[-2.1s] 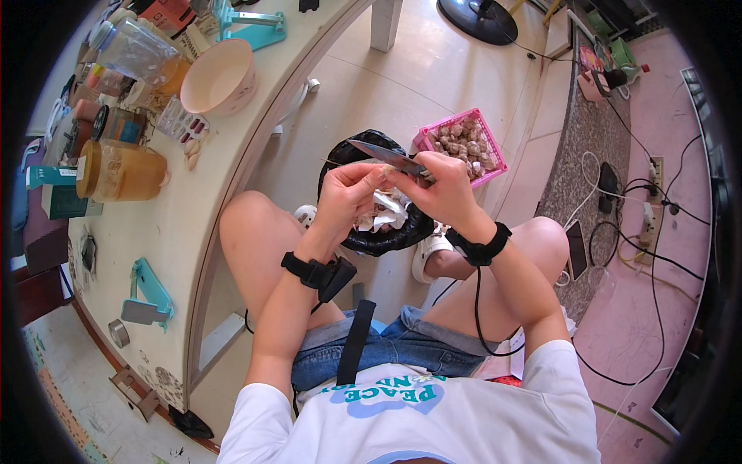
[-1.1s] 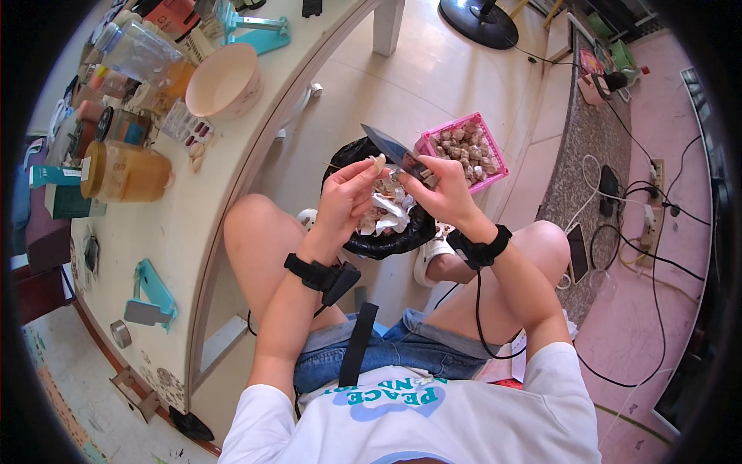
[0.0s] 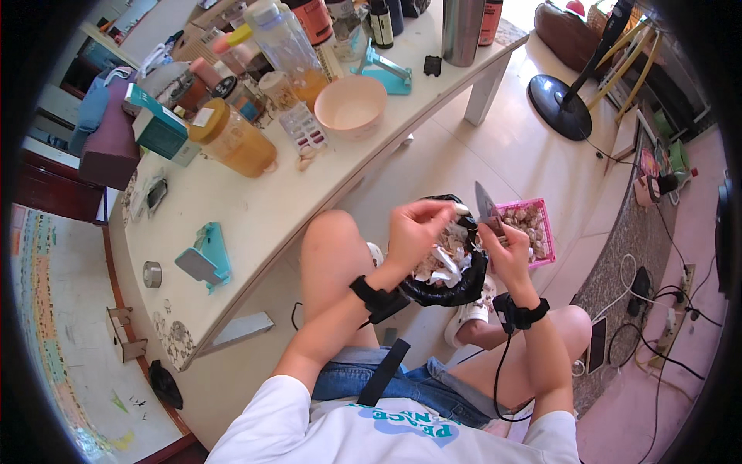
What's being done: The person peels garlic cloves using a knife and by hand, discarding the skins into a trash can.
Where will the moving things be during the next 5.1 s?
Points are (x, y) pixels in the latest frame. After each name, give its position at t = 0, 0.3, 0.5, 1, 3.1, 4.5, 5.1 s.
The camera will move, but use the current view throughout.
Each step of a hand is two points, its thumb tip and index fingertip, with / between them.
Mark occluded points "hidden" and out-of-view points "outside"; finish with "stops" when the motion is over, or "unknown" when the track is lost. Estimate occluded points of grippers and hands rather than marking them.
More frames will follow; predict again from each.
small kitchen knife: (488, 211) (500, 209) (503, 211) (503, 207) (496, 217) (466, 233) (465, 221)
garlic clove: (460, 209) (363, 109) (349, 102) hidden hidden (345, 115) (345, 115)
left hand: (449, 208)/(453, 202) (363, 106)/(365, 103) (348, 94)/(348, 93) (438, 230)/(445, 224) (455, 225)/(463, 223) (460, 239)/(466, 240) (455, 238)/(460, 236)
right hand: (483, 229)/(481, 230) (494, 229)/(491, 230) (496, 231)/(495, 228) (496, 230)/(496, 224) (492, 245)/(486, 238) (471, 248)/(485, 243) (465, 243)/(467, 243)

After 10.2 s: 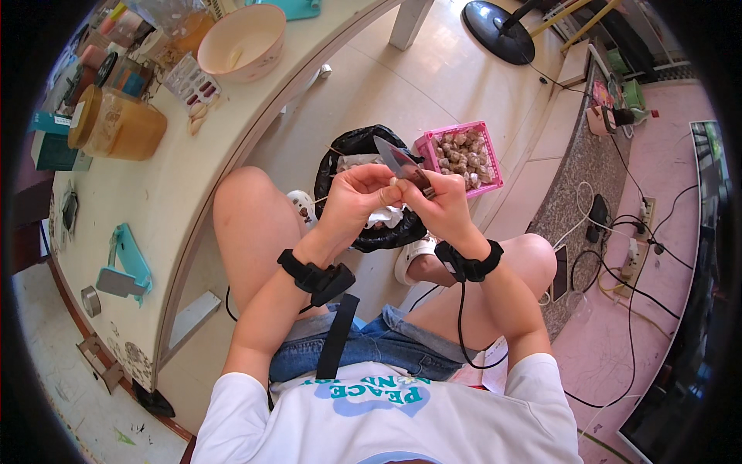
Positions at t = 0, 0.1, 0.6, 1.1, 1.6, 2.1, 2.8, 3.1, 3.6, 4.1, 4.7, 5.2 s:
small kitchen knife: (403, 165) (404, 163) (408, 154) (400, 168) (395, 174) (398, 164) (394, 173) (393, 160) (408, 149) (415, 146) (401, 165) (396, 179)
garlic clove: (393, 182) (383, 171) (386, 169) (394, 181) (392, 185) (382, 176) (392, 182) (388, 179) (391, 178) (397, 183) (394, 184) (393, 191)
left hand: (395, 188)/(397, 177) (388, 179)/(391, 170) (382, 168)/(395, 163) (385, 177)/(396, 184) (386, 180)/(391, 193) (375, 170)/(388, 174) (385, 178)/(391, 188) (381, 174)/(389, 182) (381, 173)/(394, 173) (387, 177)/(396, 178) (385, 179)/(394, 172) (387, 187)/(396, 184)
right hand: (401, 184)/(398, 180) (401, 185)/(399, 181) (413, 180)/(415, 175) (401, 188)/(415, 181) (398, 191)/(419, 189) (399, 189)/(397, 189) (399, 187)/(418, 186) (396, 185)/(396, 184) (408, 179)/(411, 179) (404, 179)/(411, 176) (403, 186)/(411, 180) (403, 195)/(417, 192)

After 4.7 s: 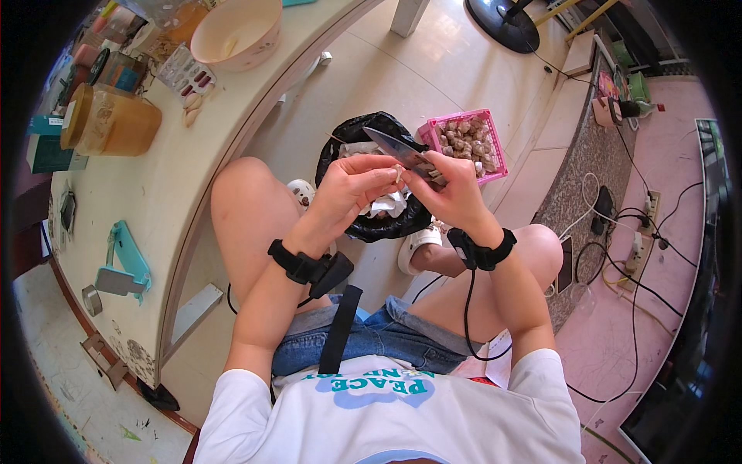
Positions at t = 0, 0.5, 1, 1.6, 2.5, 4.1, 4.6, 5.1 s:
small kitchen knife: (405, 153) (399, 168) (394, 164) (402, 147) (403, 170) (408, 177) (402, 182) (410, 161)
garlic clove: (398, 173) (397, 181) (385, 180) (395, 164) (398, 181) (400, 186) (393, 189) (401, 176)
left hand: (388, 168)/(398, 161) (390, 177)/(400, 174) (385, 172)/(394, 166) (387, 169)/(393, 156) (395, 181)/(400, 179) (396, 187)/(400, 189) (395, 188)/(406, 183) (393, 173)/(400, 173)
right hand: (406, 175)/(416, 169) (407, 184)/(421, 181) (397, 186)/(400, 195) (407, 171)/(406, 166) (403, 188)/(415, 178) (402, 192)/(428, 190) (399, 195)/(422, 194) (408, 183)/(415, 173)

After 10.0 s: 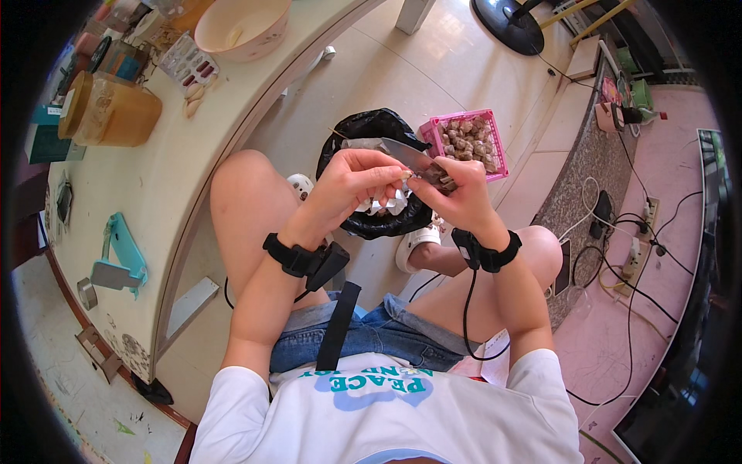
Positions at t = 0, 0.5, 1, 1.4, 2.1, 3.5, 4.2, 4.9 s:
small kitchen knife: (415, 159) (414, 167) (415, 168) (414, 168) (383, 190) (412, 149) (417, 138) (411, 154)
garlic clove: (408, 174) (407, 178) (407, 179) (406, 181) (398, 156) (398, 158) (403, 164) (403, 170)
left hand: (396, 168)/(405, 173) (397, 172)/(404, 180) (396, 174)/(404, 179) (398, 175)/(403, 182) (388, 155)/(398, 156) (393, 160)/(402, 160) (402, 170)/(407, 166) (401, 173)/(408, 170)
right hand: (414, 183)/(417, 172) (409, 186)/(415, 172) (408, 187)/(416, 173) (409, 187)/(411, 174) (395, 206)/(393, 196) (413, 176)/(413, 161) (419, 168)/(420, 163) (411, 179)/(412, 165)

